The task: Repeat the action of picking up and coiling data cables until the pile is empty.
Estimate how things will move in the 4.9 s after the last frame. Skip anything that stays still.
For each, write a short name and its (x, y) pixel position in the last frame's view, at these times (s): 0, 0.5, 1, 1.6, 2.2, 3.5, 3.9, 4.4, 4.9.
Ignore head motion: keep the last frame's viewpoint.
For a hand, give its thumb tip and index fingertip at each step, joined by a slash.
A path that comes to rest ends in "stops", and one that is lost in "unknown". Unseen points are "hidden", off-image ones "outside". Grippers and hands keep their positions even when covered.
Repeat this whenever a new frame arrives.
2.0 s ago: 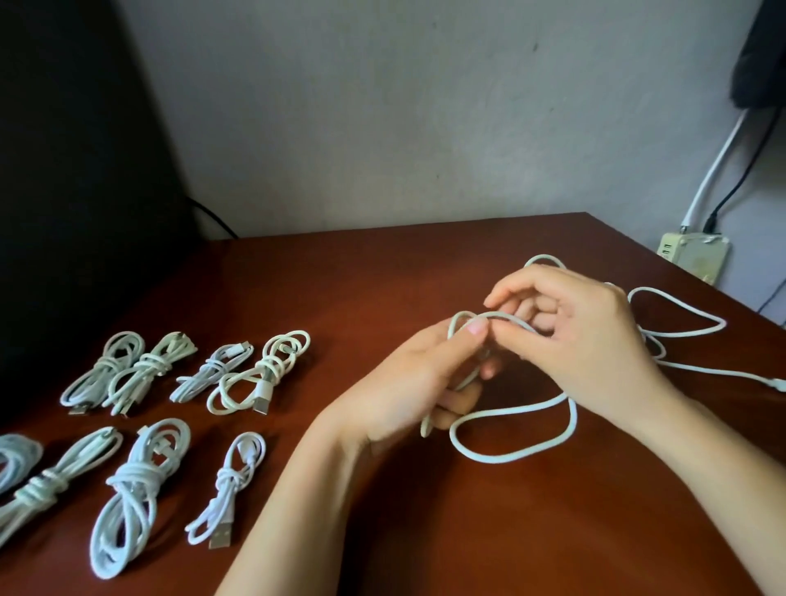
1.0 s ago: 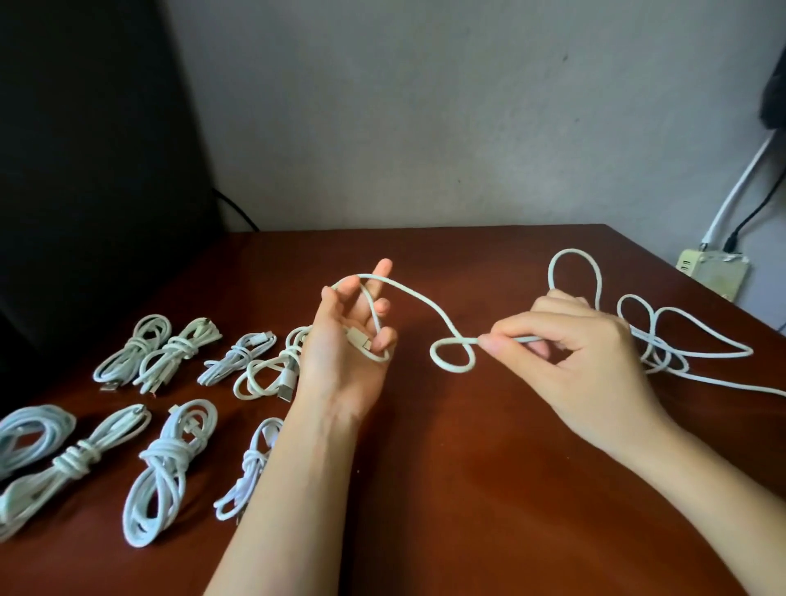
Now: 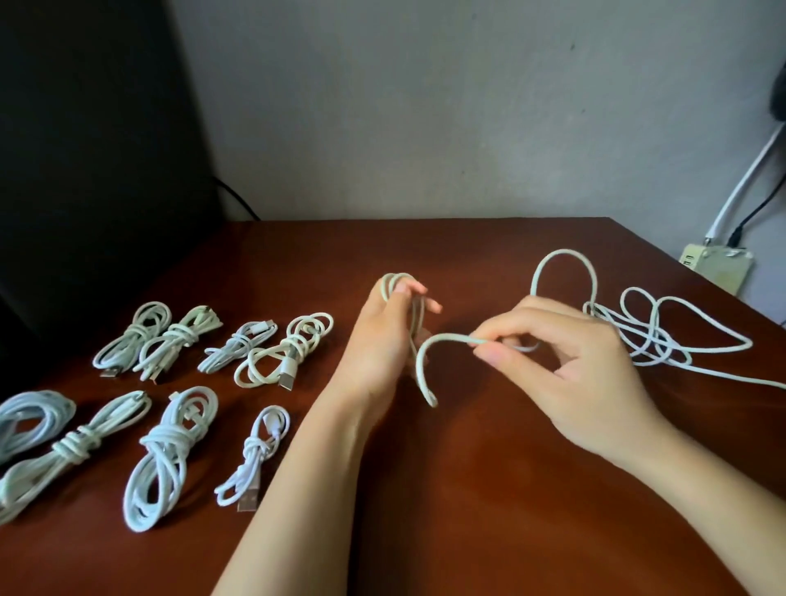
long white USB data cable: (452, 337) (460, 339) (454, 393) (475, 388) (526, 369) (532, 370) (530, 365) (535, 363) (477, 281)
left hand: (405, 282)/(427, 291) (411, 304)/(424, 291) (409, 322)/(427, 293) (437, 346)/(467, 295) (532, 371)/(548, 347) (543, 432)/(589, 426) (582, 380)/(582, 416) (570, 371)/(602, 445) (461, 280)/(512, 306)
right hand: (478, 341)/(467, 345) (502, 326)/(463, 271) (451, 422)/(461, 378) (493, 326)/(481, 301) (516, 293)/(531, 326) (510, 308)/(555, 358) (516, 308)/(573, 355) (526, 297)/(562, 352) (517, 309)/(504, 294)

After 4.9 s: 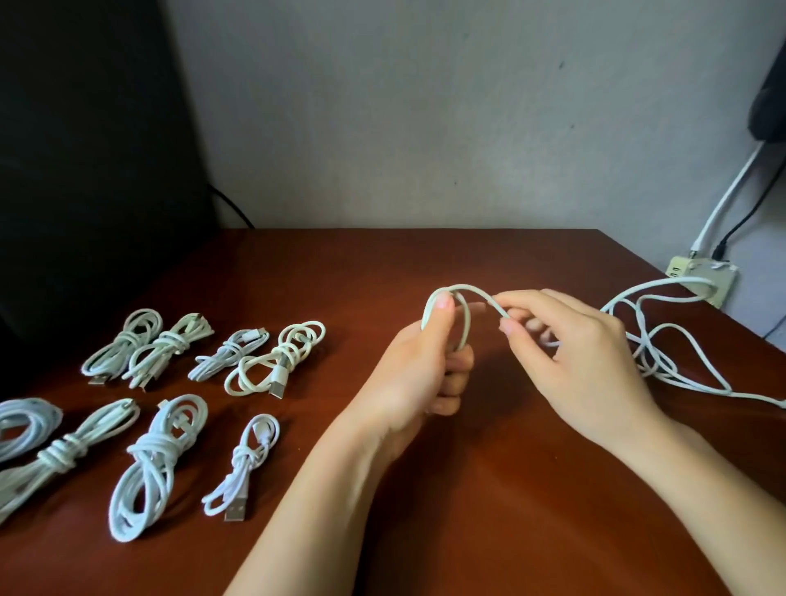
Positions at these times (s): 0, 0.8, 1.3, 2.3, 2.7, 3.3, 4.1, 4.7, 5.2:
long white USB data cable: (467, 292) (439, 307) (385, 326) (472, 359) (500, 363) (488, 348) (498, 367) (497, 375) (488, 363)
left hand: (451, 291)/(500, 317) (439, 292)/(462, 315) (345, 276)/(365, 283) (491, 342)/(493, 370) (492, 300)/(537, 394) (510, 384)/(561, 377) (512, 359)/(500, 365) (514, 364)/(511, 383) (505, 381)/(504, 391)
right hand: (505, 320)/(492, 305) (488, 334)/(485, 332) (508, 313)/(500, 299) (489, 328)/(487, 351) (515, 301)/(509, 323) (506, 309)/(499, 320) (490, 318)/(472, 329) (494, 315)/(484, 339) (495, 322)/(477, 334)

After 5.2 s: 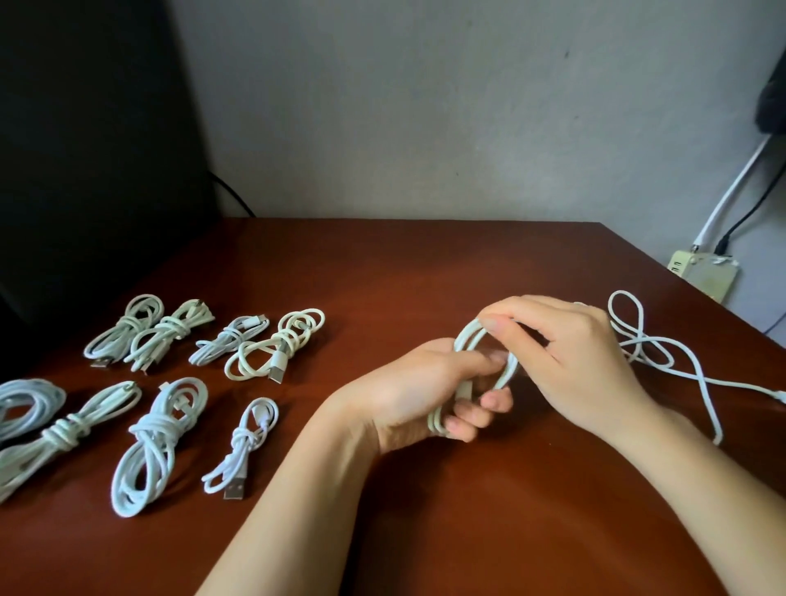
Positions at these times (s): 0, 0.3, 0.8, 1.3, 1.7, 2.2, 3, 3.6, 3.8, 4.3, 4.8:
long white USB data cable: (485, 350) (464, 305) (456, 299) (457, 312) (371, 306) (341, 322) (478, 347) (477, 332) (455, 308) (455, 304) (454, 297)
left hand: (502, 368)/(500, 378) (459, 291)/(502, 310) (452, 280)/(501, 307) (463, 313)/(476, 336) (355, 258)/(365, 258) (304, 281)/(307, 280) (483, 291)/(502, 365) (508, 372)/(519, 358) (460, 294)/(499, 317) (442, 268)/(498, 301) (475, 307)/(496, 311)
right hand: (492, 309)/(475, 321) (507, 296)/(500, 310) (479, 316)/(474, 352) (463, 339)/(470, 385) (438, 376)/(423, 355) (467, 353)/(463, 346) (504, 293)/(495, 299) (508, 290)/(496, 299) (532, 281)/(517, 286) (507, 293)/(504, 309) (479, 316)/(486, 337)

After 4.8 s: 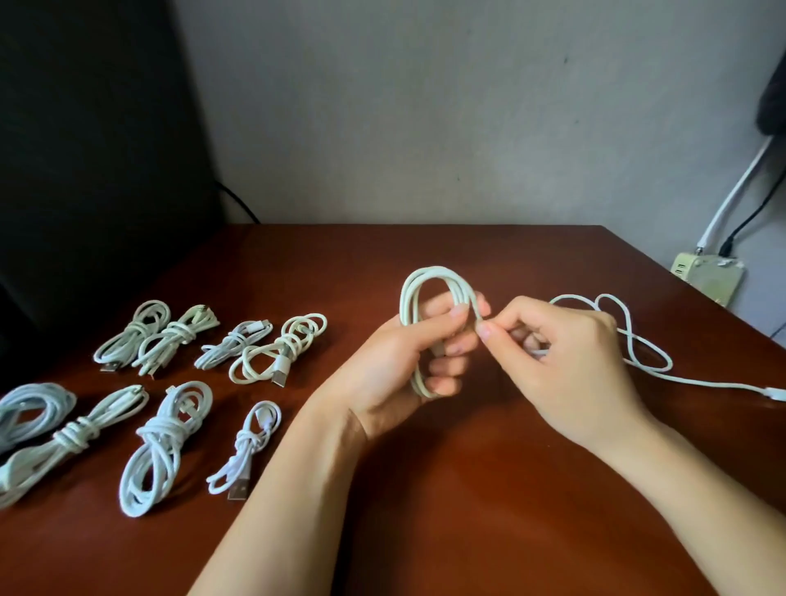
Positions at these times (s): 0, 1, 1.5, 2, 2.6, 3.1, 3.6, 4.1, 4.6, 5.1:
long white USB data cable: (452, 301) (369, 288) (392, 311) (397, 328) (481, 361) (484, 361) (475, 354) (475, 351) (404, 308) (401, 304)
left hand: (473, 311)/(493, 315) (374, 260)/(379, 259) (406, 275)/(413, 275) (417, 295)/(420, 298) (500, 308)/(514, 383) (518, 382)/(510, 391) (484, 395)/(511, 384) (484, 400)/(514, 384) (397, 271)/(449, 283) (388, 264)/(438, 283)
right hand: (477, 320)/(485, 341) (484, 310)/(473, 315) (514, 290)/(509, 307) (434, 382)/(458, 387) (451, 381)/(493, 333) (457, 398)/(471, 324) (495, 307)/(507, 305) (491, 303)/(508, 299) (508, 295)/(502, 284) (461, 344)/(487, 391)

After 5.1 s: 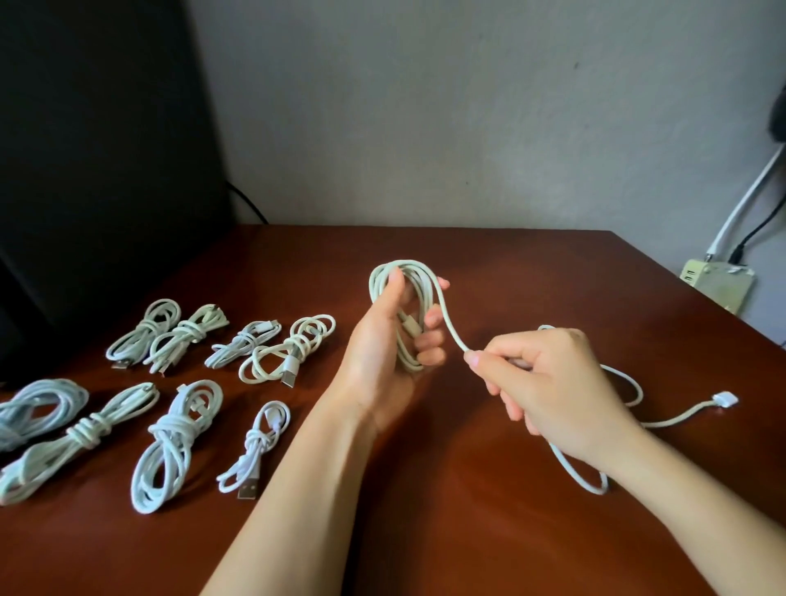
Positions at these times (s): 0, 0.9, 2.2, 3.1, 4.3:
long white USB data cable: (411, 307) (416, 320) (334, 305) (491, 382) (416, 318)
left hand: (399, 267)/(449, 286) (440, 284)/(450, 298) (353, 268)/(355, 276) (504, 299)/(536, 404) (400, 272)/(454, 297)
right hand: (470, 348)/(496, 396) (479, 360)/(495, 382) (463, 374)/(456, 394) (502, 306)/(496, 343) (455, 352)/(429, 328)

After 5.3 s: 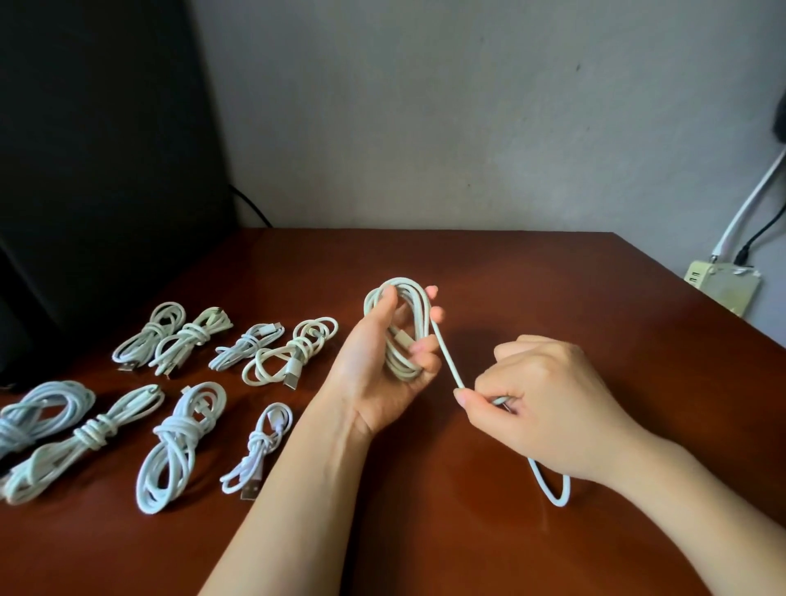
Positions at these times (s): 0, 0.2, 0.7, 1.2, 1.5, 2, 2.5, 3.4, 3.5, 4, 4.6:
long white USB data cable: (405, 326) (406, 332) (370, 318) (378, 317) (356, 319) (371, 312) (475, 352) (502, 377) (504, 379) (443, 318) (450, 335)
left hand: (399, 288)/(441, 294) (428, 303)/(445, 304) (381, 286)/(387, 278) (392, 276)/(402, 274) (372, 286)/(372, 275) (392, 308)/(404, 302) (506, 316)/(498, 356) (528, 446)/(544, 405) (525, 463)/(543, 411) (475, 314)/(500, 297) (469, 376)/(490, 336)
right hand: (455, 385)/(517, 414) (453, 392)/(522, 424) (467, 386)/(482, 378) (578, 342)/(526, 315) (567, 316)/(529, 306) (472, 364)/(466, 368) (531, 293)/(519, 293) (533, 287)/(539, 285) (531, 286)/(543, 286) (537, 282)/(529, 279) (521, 283)/(492, 276)

